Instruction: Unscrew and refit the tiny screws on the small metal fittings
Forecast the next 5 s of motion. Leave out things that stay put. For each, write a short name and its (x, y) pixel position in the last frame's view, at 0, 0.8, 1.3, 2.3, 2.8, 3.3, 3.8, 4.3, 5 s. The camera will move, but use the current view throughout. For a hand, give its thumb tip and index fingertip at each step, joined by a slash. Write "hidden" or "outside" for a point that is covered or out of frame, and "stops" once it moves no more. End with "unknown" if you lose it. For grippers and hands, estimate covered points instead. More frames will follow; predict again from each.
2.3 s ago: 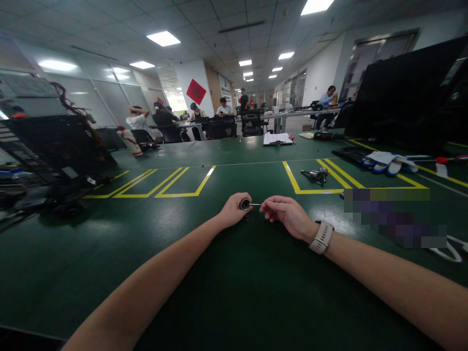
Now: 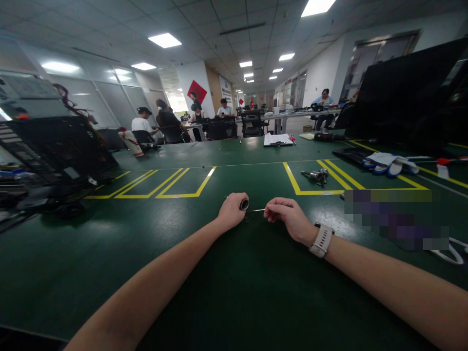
purple-handled screwdriver: (266, 210) (276, 201) (264, 205) hidden hidden hidden (291, 198) (283, 186) (279, 214)
small cylindrical metal fitting: (244, 204) (241, 204) (242, 214) hidden hidden hidden hidden (202, 201) (202, 201)
small cylindrical metal fitting: (312, 176) (312, 176) (312, 176) (312, 176) (299, 186) (288, 193) (280, 199) (272, 215) (244, 198)
left hand: (244, 207)/(248, 206) (250, 212)/(248, 205) (247, 231)/(250, 211) (253, 216)/(251, 217) (217, 200)/(216, 203) (213, 195)/(213, 193) (221, 195)/(222, 192) (276, 223)/(281, 209) (242, 193)/(247, 190)
right hand: (267, 206)/(267, 212) (267, 203)/(262, 200) (257, 212)/(254, 204) unknown

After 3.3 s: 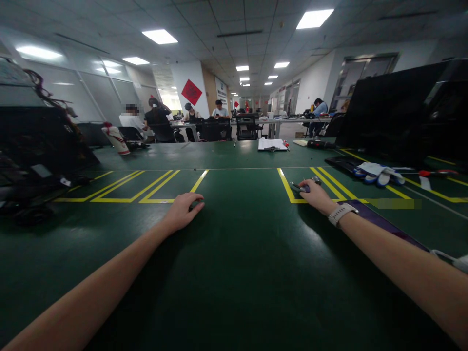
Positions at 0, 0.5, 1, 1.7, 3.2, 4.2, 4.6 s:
purple-handled screwdriver: hidden (288, 210) (280, 196) (276, 229) (306, 225) (291, 264) (307, 245)
small cylindrical metal fitting: (286, 204) (276, 210) (268, 229) (238, 209) (252, 223) (252, 236) (249, 235)
left hand: (204, 205)/(204, 201) (213, 206)/(215, 202) (273, 238)/(277, 222) (236, 204)/(241, 201) (254, 230)/(253, 212) (258, 235)/(259, 225) (254, 233)/(255, 223)

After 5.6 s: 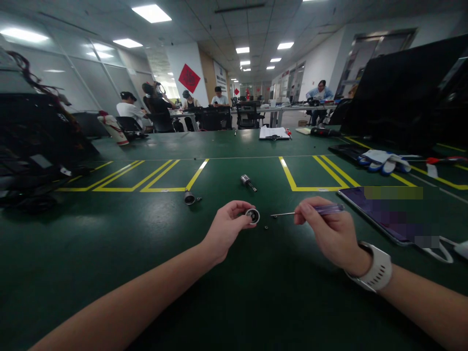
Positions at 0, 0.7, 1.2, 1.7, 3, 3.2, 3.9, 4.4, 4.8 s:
purple-handled screwdriver: (312, 212) (290, 219) (282, 238) (293, 254) (298, 205) (297, 206) (305, 211) (296, 234) (293, 246)
small cylindrical metal fitting: (252, 215) (252, 216) (252, 215) (256, 219) (253, 216) (253, 215) (257, 218) (259, 222) (256, 225)
left hand: (253, 216)/(253, 207) (254, 220)/(254, 207) (253, 216)/(255, 206) (259, 220)/(260, 208) (257, 221)/(255, 207) (258, 222)/(256, 206) (257, 222)/(256, 209) (260, 224)/(262, 212) (257, 223)/(263, 214)
right hand: (299, 207)/(294, 214) (280, 217)/(279, 227) (274, 240)/(269, 240) (278, 251)/(272, 247) (290, 201)/(289, 213) (289, 202)/(289, 214) (298, 209)/(292, 217) (281, 236)/(274, 234) (278, 246)/(272, 244)

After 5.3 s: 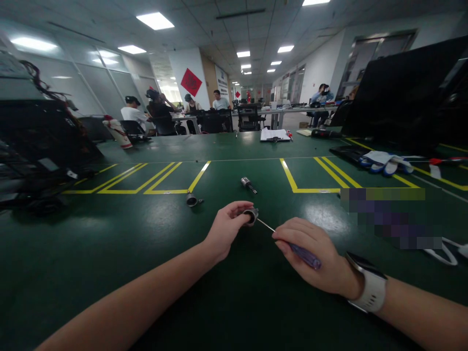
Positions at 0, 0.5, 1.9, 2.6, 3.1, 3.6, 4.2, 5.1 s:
purple-handled screwdriver: (294, 249) (291, 223) (286, 232) (268, 202) (277, 211) (269, 207) stops
small cylindrical metal fitting: (249, 216) (246, 213) (250, 223) (245, 201) stops
left hand: (253, 217)/(254, 206) (253, 222)/(250, 209) (259, 228)/(254, 225) (254, 205)/(249, 205) (249, 208)/(249, 208) (253, 207)/(249, 207) stops
right hand: (280, 246)/(272, 241) (280, 222)/(277, 224) (277, 233)/(269, 232) (271, 195)/(267, 201) (266, 209)/(265, 213) (272, 205)/(267, 210) stops

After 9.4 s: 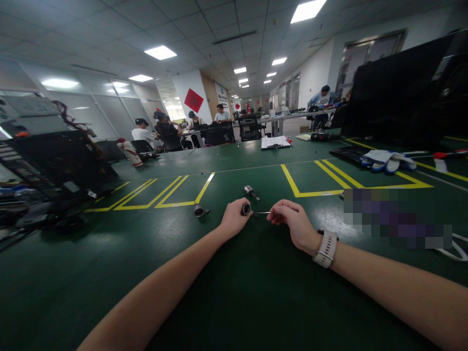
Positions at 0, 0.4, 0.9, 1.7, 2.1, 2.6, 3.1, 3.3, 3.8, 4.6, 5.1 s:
right hand: (273, 207)/(272, 213) (272, 207)/(269, 213) (268, 212)/(263, 217) (262, 218)/(257, 220) (263, 217)/(258, 221) (264, 216)/(260, 222) (265, 213)/(259, 218) (266, 212)/(261, 217) stops

